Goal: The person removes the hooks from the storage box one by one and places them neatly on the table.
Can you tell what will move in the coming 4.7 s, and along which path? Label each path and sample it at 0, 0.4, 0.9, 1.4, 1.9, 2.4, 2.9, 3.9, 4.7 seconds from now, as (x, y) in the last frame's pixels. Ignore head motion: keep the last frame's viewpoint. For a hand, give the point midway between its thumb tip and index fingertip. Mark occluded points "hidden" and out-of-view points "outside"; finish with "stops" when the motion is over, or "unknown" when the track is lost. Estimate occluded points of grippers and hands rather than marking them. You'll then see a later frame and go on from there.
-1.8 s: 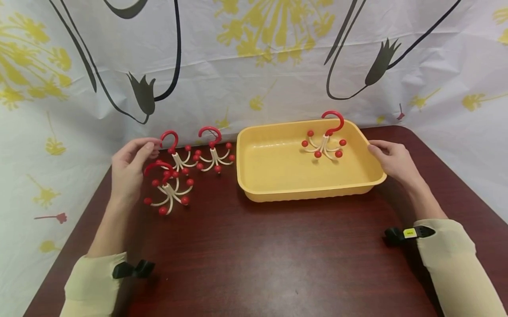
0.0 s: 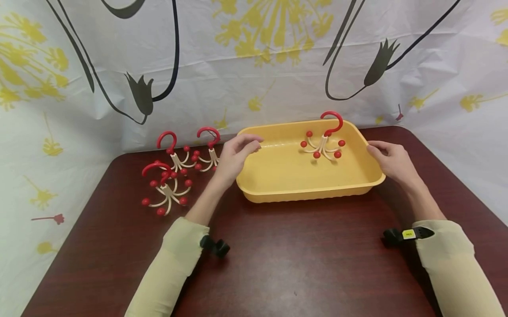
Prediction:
left hand: (265, 141) (280, 142) (296, 137) (310, 133) (319, 128) (328, 122) (332, 120) (343, 127) (338, 123)

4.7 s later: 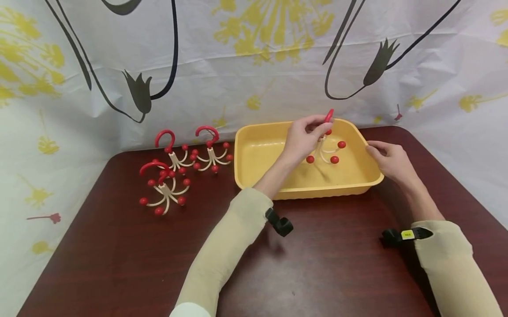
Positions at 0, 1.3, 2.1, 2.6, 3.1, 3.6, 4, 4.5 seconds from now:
red and cream multi-prong hook: (321, 141) (268, 137) (228, 147) (213, 157) (207, 168) (205, 174) (211, 181) (210, 182)
left hand: (337, 123) (274, 118) (230, 130) (212, 142) (206, 154) (204, 162) (209, 169) (209, 170)

